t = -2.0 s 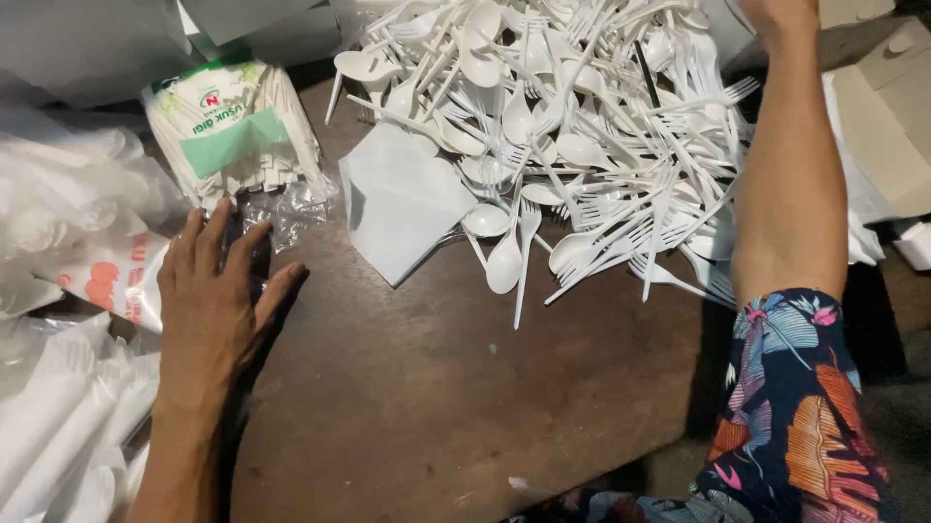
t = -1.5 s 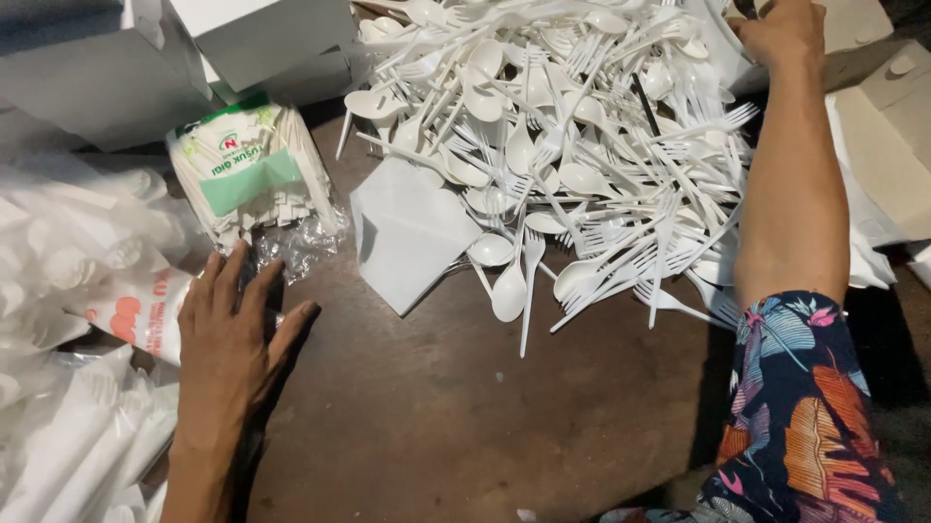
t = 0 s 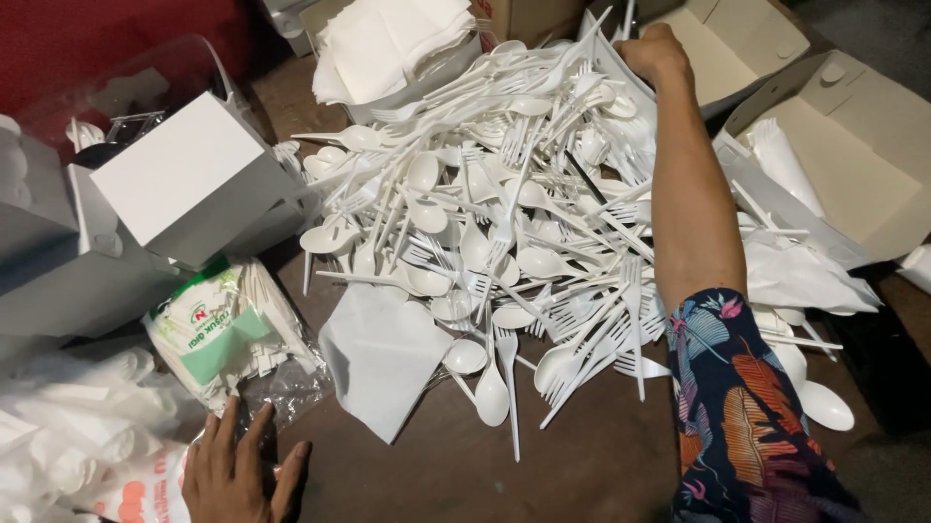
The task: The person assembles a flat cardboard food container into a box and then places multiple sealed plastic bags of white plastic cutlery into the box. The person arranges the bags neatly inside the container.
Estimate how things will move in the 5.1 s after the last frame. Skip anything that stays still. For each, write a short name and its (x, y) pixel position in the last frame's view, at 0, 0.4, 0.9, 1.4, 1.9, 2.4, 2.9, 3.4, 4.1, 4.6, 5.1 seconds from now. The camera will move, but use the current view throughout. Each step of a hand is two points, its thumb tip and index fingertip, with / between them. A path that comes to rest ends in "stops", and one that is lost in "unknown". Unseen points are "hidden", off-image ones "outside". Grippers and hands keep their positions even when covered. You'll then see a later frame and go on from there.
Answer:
black plastic spoon: (633, 23) (653, 49) (577, 123) stops
cardboard food box with vent holes: (713, 55) (713, 55) (713, 55) (705, 57) (685, 45) (696, 40) (678, 99) (654, 175) outside outside outside
white cardboard food box lid: (722, 41) (722, 41) (722, 41) (711, 48) hidden hidden hidden hidden outside outside outside
left hand: (300, 443)/(262, 410) (301, 443)/(267, 406) (303, 444)/(268, 404) (305, 450)/(266, 407) (300, 449)/(258, 412) (292, 458)/(248, 435) (288, 465)/(260, 456) (280, 473)/(257, 478) outside outside outside
right hand: (611, 45)/(641, 45) (620, 38)/(626, 46) (613, 94)/(625, 67) (669, 103)/(659, 101) (716, 37)/(738, 39) (774, 38)/(780, 35) (896, 13)/(890, 9) (722, 200)/(713, 176) outside (522, 452)/(518, 415) (512, 494)/(473, 473)

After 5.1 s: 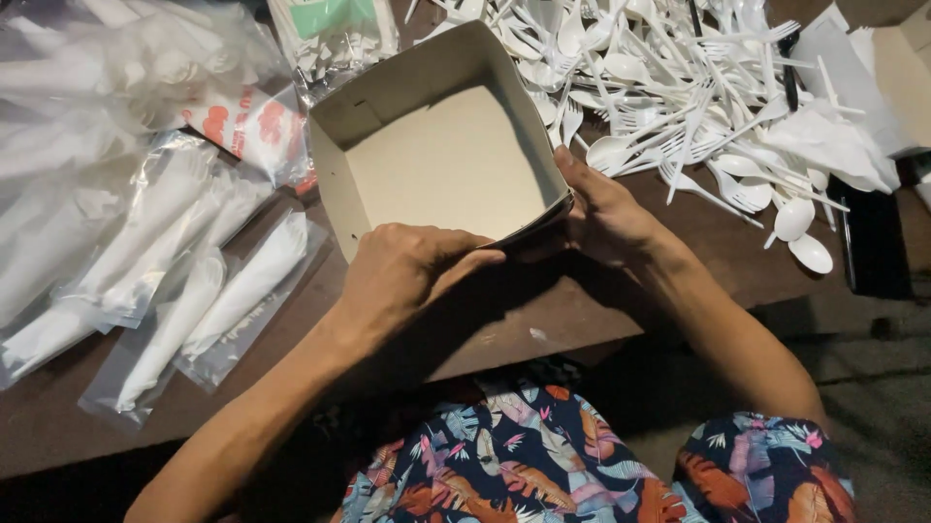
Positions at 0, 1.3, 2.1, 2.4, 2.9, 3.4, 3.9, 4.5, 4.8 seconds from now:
cardboard food box with vent holes: (439, 148) (406, 145) (424, 198) (429, 192) (424, 144) (444, 163) (470, 168) (491, 179) (506, 156)
white cardboard food box lid: (439, 145) (406, 142) (421, 195) (426, 189) (421, 121) (440, 111) (487, 103) (499, 118) (500, 112)
left hand: (493, 256)/(492, 256) (532, 131)/(505, 174) (541, 232)/(517, 234) (553, 201)/(524, 219) (540, 35)/(520, 98) (531, 132)/(522, 154) (559, 4)/(550, 27) (614, 60)/(541, 84) (519, 194)/(523, 199)
right hand: (562, 158)/(516, 173) (542, 201)/(534, 157) (542, 218)/(558, 60) (552, 189)/(553, 75) (538, 140)/(552, 52) (587, 89)/(529, 79) (446, 268)/(493, 198) (503, 255)/(546, 181) (527, 242)/(581, 171)

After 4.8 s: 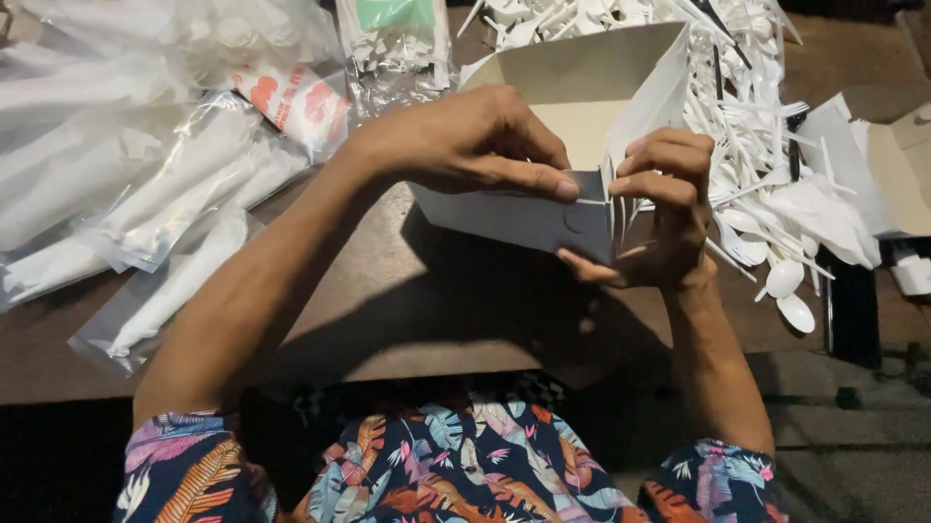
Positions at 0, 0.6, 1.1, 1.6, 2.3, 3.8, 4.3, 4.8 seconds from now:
cardboard food box with vent holes: (553, 167) (569, 168) (532, 165) (540, 177) (516, 180) (497, 118) (563, 68) (568, 94)
white cardboard food box lid: (564, 123) (575, 118) (547, 106) (557, 111) (485, 80) hidden hidden hidden
left hand: (571, 198)/(566, 206) (521, 176)/(478, 199) (604, 100)/(579, 140) (616, 189)/(550, 164) (506, 50)/(434, 45) (495, 248)/(514, 239) (523, 220)/(548, 208) (538, 222)/(557, 220)
right hand: (556, 249)/(622, 191) (630, 208)/(718, 142) (503, 217)/(563, 152) (591, 217)/(609, 188) (570, 248)/(598, 201) unknown

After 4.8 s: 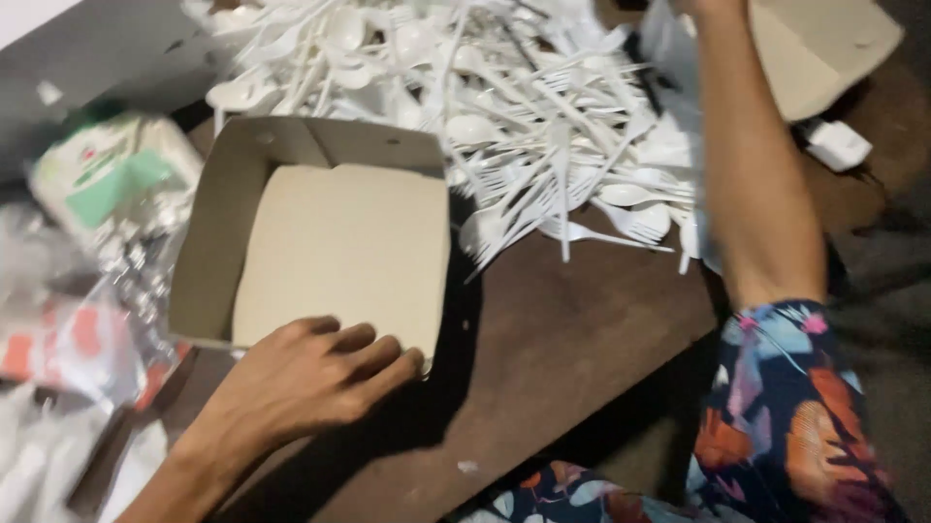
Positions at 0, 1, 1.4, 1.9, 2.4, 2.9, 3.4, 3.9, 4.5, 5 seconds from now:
cardboard food box with vent holes: (313, 244) (291, 362) (283, 360) (294, 364) stops
sealed clear bag of white cutlery: (150, 495) (150, 495) (150, 495) (150, 495) outside outside (132, 423) (108, 432) (12, 480) outside
left hand: (384, 372)/(404, 359) (214, 504)/(225, 467) (211, 506)/(201, 483) outside outside (6, 521)/outside (136, 362)/(72, 345) (142, 359)/(110, 336) (145, 343)/(85, 319) outside

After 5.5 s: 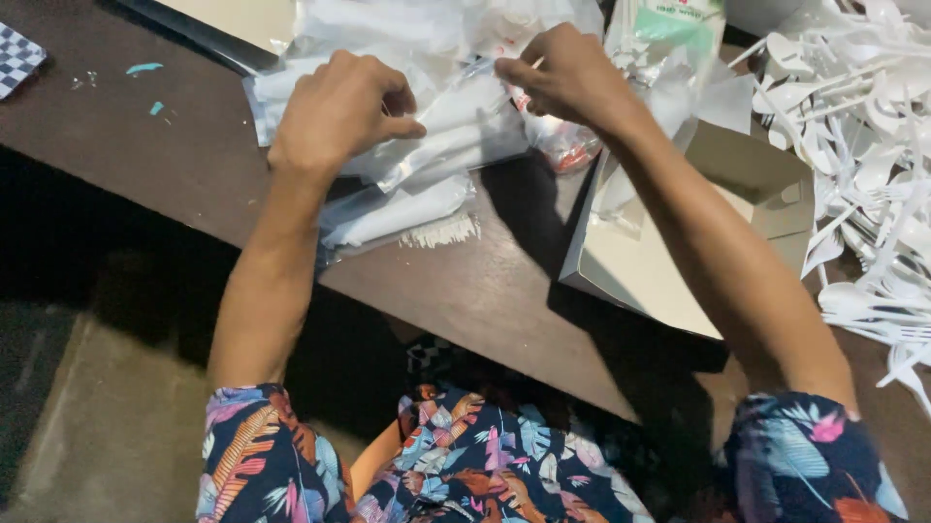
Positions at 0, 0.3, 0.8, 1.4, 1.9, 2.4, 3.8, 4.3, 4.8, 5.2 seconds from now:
sealed clear bag of white cutlery: (647, 138) (647, 138) (647, 138) (647, 138) (657, 156) (666, 142) (661, 129) (660, 127) (706, 179) (632, 205)
sealed clear bag of white cutlery: (444, 119) (428, 110) (463, 48) (686, 132) (689, 148) (686, 140) (687, 126) (687, 125) (726, 180) (643, 204)
left hand: (419, 134)/(401, 115) (409, 142)/(401, 120) (469, 103)/(433, 5) (671, 144)/(663, 44) (665, 172)/(672, 87) (659, 166)/(639, 76) (664, 111)/(661, 71) (665, 118)/(660, 50) (674, 83)/(669, 89) (654, 104)/(655, 107)
right hand: (499, 70)/(521, 94) (466, 97)/(486, 92) outside (730, 53)/(733, 38) (683, 80)/(690, 70) (667, 170)/(674, 173) (654, 127)/(662, 145) (647, 141)/(655, 137) (701, 197)/(696, 189) (631, 217)/(640, 215)

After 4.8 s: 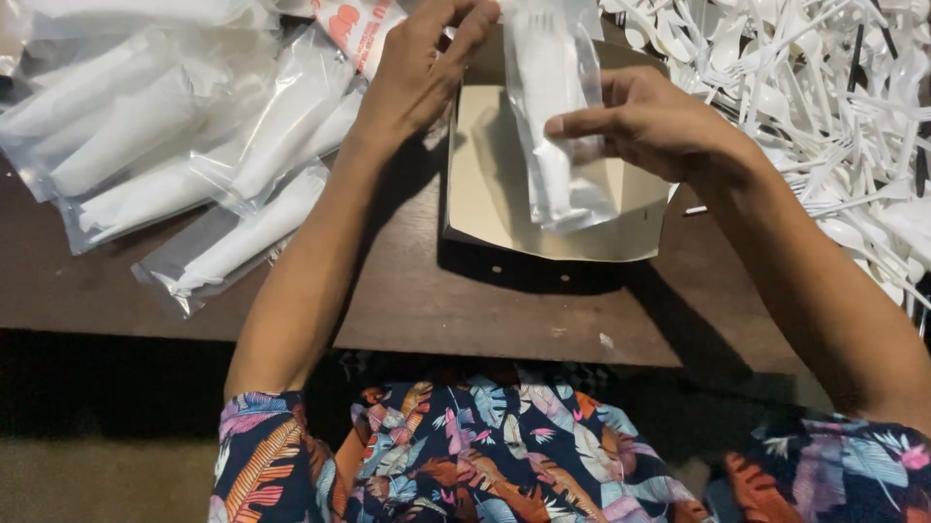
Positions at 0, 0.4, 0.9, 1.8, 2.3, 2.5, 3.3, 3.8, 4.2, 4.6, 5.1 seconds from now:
sealed clear bag of white cutlery: (553, 113) (495, 156) (499, 157) (496, 157) (486, 158) (486, 158) (486, 158) (482, 144) (480, 144) (468, 176) (468, 176)
sealed clear bag of white cutlery: (560, 116) (494, 159) (501, 159) (499, 161) (536, 166) (513, 164) (526, 161) (533, 152) (526, 154) (474, 191) (474, 191)
left hand: (488, 9)/(495, 15) (485, 36)/(492, 38) (482, 39)/(479, 50) (478, 38)/(478, 46) (467, 43)/(450, 61) (473, 39)/(462, 49) (500, 37)/(471, 39) (515, 206)/(486, 148) (490, 201)/(482, 150) (484, 129)/(472, 99) (104, 85)/(102, 53)
right hand: (560, 130)/(554, 121) (503, 166)/(512, 162) (490, 164)/(537, 131) (490, 172)/(514, 121) (545, 172)/(560, 122) (519, 173)/(541, 122) (538, 158)/(571, 98) (526, 154)/(536, 98) (505, 167)/(513, 112) (514, 128)/(532, 73) (260, 61)/(270, 57)

